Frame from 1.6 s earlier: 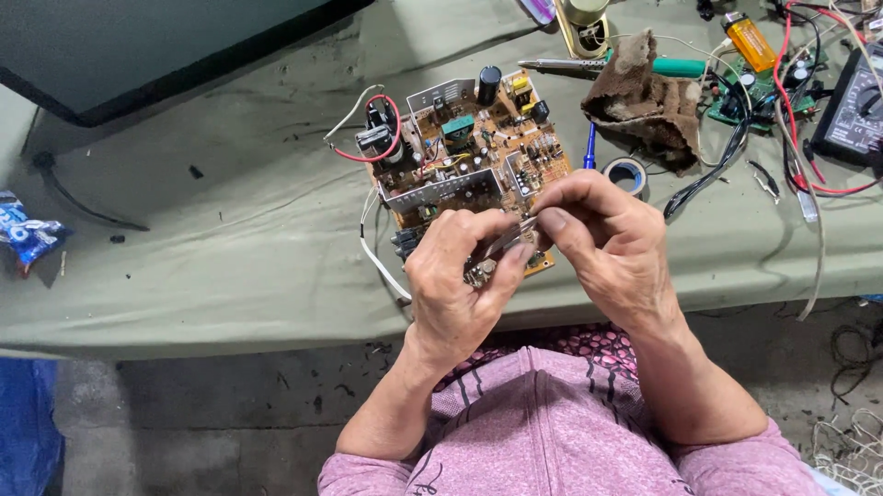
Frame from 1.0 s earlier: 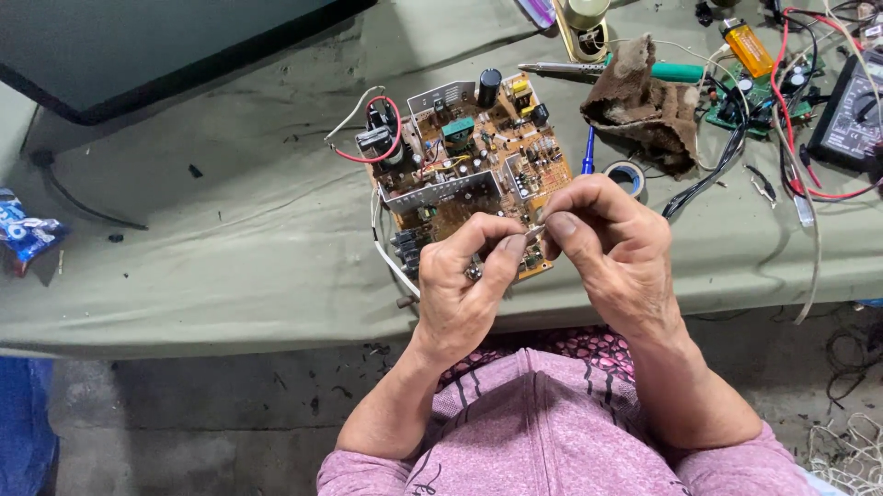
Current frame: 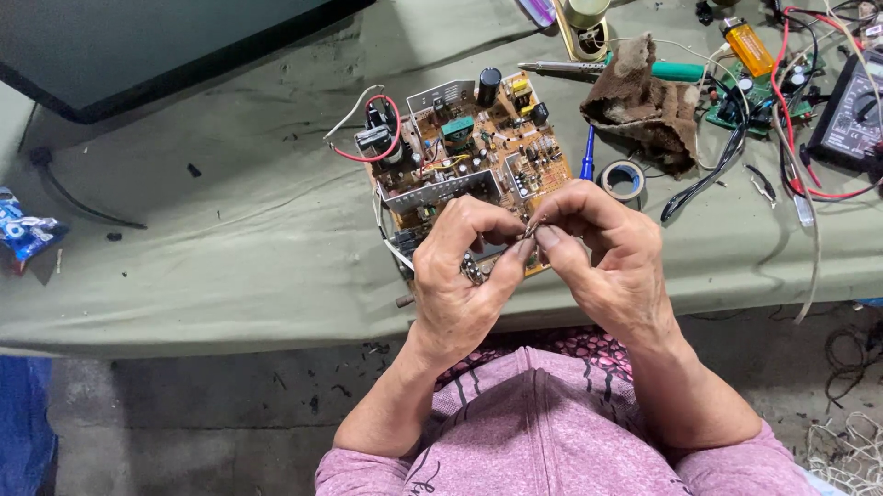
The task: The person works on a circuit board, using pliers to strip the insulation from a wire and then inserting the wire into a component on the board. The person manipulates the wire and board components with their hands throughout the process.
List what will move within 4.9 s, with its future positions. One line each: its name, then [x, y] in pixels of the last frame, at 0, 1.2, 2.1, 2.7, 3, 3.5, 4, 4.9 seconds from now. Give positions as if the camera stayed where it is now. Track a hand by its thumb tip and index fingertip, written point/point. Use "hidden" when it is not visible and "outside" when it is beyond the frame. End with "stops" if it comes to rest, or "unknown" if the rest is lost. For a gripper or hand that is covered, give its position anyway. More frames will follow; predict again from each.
short thin wire piece: [530, 231] [528, 236] [522, 231] [525, 229] [518, 242] [515, 233] [513, 238] [495, 235]
left hand: [526, 238]/[517, 234] [515, 236]/[520, 239] [513, 245]/[516, 238] [511, 237]/[521, 233] [510, 251]/[518, 244] [503, 241]/[513, 237] [503, 242]/[510, 242] [487, 245]/[487, 248]
right hand: [546, 230]/[538, 227] [538, 228]/[525, 229] [537, 221]/[530, 217] [543, 216]/[529, 218] [524, 232]/[519, 229] [549, 213]/[533, 223] [527, 221]/[517, 230] [510, 223]/[505, 225]

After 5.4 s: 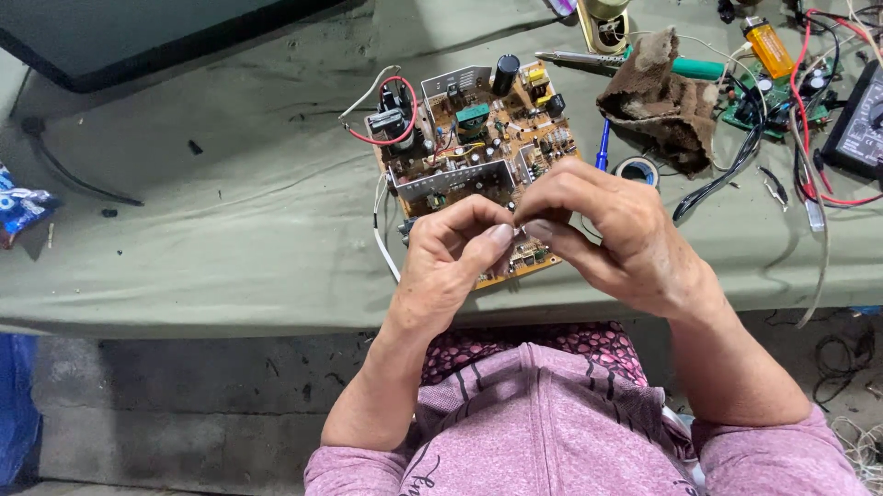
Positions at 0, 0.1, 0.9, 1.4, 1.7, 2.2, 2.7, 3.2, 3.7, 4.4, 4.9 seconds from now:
short thin wire piece: [516, 227] [514, 218] [514, 259] [540, 270] [551, 272] [552, 263] [546, 259] [537, 249] [526, 241] [521, 241] [517, 257]
left hand: [506, 228]/[515, 235] [504, 228]/[511, 235] [513, 260]/[511, 259] [539, 275]/[538, 276] [556, 286]/[550, 280] [549, 271]/[545, 275] [541, 261]/[539, 267] [529, 250]/[534, 252] [521, 245]/[526, 242] [520, 246]/[521, 240] [510, 260]/[515, 260]
right hand: [536, 222]/[521, 215] [539, 211]/[520, 206] [524, 255]/[517, 251] [548, 266]/[539, 267] [560, 270]/[550, 269] [563, 261]/[553, 264] [557, 257]/[546, 258] [550, 247]/[538, 240] [534, 241]/[527, 235] [530, 238]/[519, 229] [527, 255]/[519, 250]

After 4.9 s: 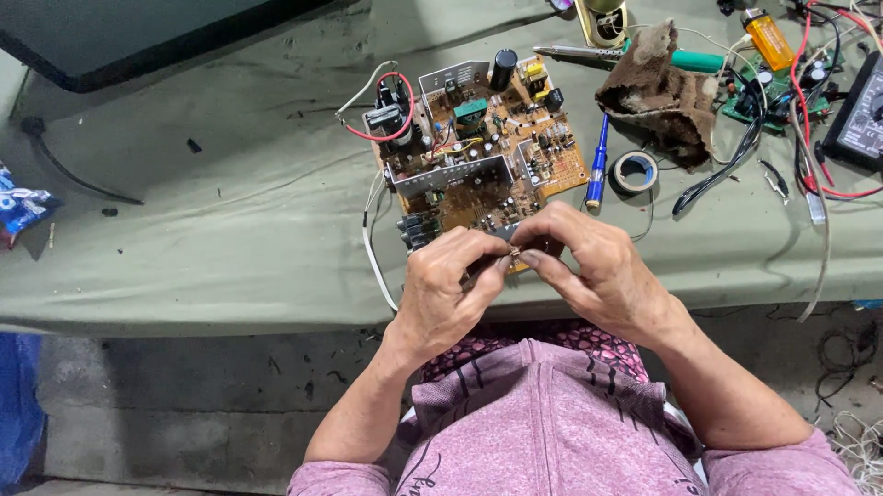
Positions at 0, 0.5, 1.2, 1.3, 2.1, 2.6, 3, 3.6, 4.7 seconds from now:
short thin wire piece: [515, 252] [509, 255] [499, 264] [499, 264] [499, 265] [491, 272] [486, 281] hidden hidden
white cable with black tape: [368, 248] [368, 248] [368, 248] [368, 248] [368, 248] [368, 248] [368, 248] [346, 293] [288, 301]
left hand: [507, 255]/[512, 255] [510, 262]/[511, 263] [498, 264]/[500, 275] [495, 263]/[496, 275] [497, 268]/[505, 262] [484, 274]/[491, 276] [479, 285]/[480, 288] [355, 252]/[362, 247] [249, 218]/[254, 210]
right hand: [525, 250]/[516, 245] [519, 257]/[516, 255] [510, 261]/[507, 265] [508, 261]/[505, 265] [508, 261]/[506, 262] [496, 267]/[493, 264] [493, 277]/[489, 274] [469, 295]/[462, 286] [275, 282]/[273, 277]

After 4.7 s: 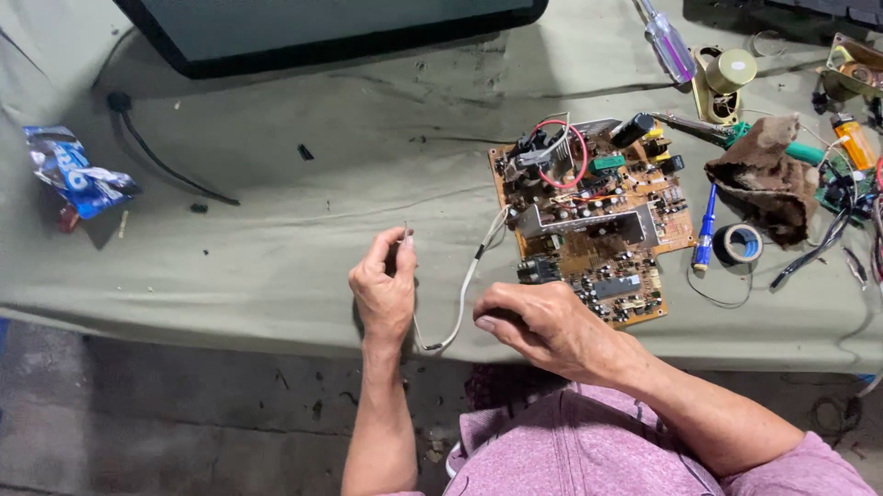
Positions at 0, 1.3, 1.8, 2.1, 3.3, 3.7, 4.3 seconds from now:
white cable with black tape: [453, 335] [390, 291] stops
red looped wire with grey lead: [555, 182] [584, 175] [609, 159] [623, 158] [627, 168] [628, 172] [635, 177]
left hand: [404, 241]/[409, 233] [601, 166]/[609, 141] [640, 182]/[640, 164] [650, 193]/[657, 175] [632, 194]/[636, 191] [634, 197]/[629, 195] [633, 202]/[627, 198]
right hand: [483, 320]/[476, 314] [726, 298]/[705, 293] [709, 178]/[687, 169] [663, 134]/[636, 157] [643, 149]/[637, 159] [643, 166]/[637, 173] [632, 169]/[631, 179]

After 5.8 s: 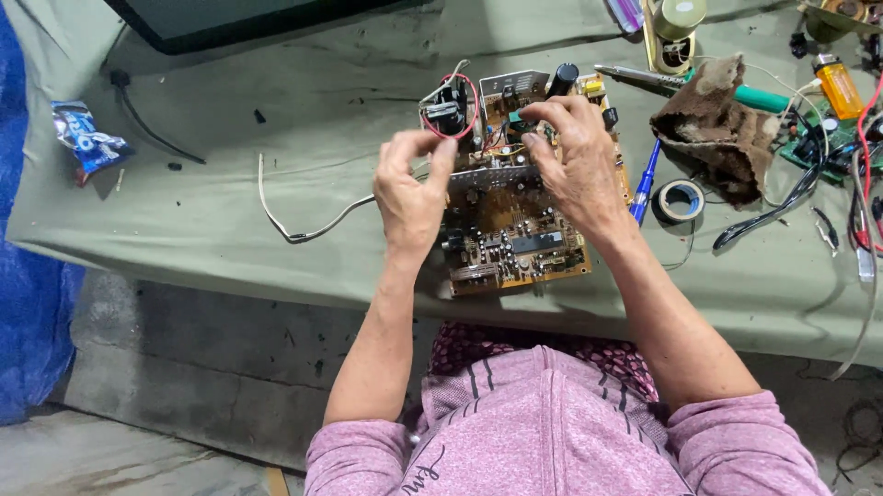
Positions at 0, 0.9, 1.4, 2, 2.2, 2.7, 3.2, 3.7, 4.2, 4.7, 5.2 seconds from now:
left hand: [453, 141]/[446, 138] [486, 137]/[490, 127] [494, 138]/[494, 127] [495, 136]/[495, 133] [492, 133]/[494, 137] [494, 133]/[498, 142] [491, 137]/[496, 144] [490, 141]/[493, 144] [498, 155]/[498, 143] [499, 151]/[497, 150] [495, 151]/[491, 149]
right hand: [528, 134]/[524, 113] [509, 129]/[504, 122] [509, 135]/[504, 128] [509, 137]/[502, 132] [508, 137]/[503, 132] [508, 143]/[502, 134] [509, 145]/[504, 137] [505, 145]/[500, 140] [531, 140]/[521, 133] [517, 147]/[514, 142] [514, 145]/[516, 146]

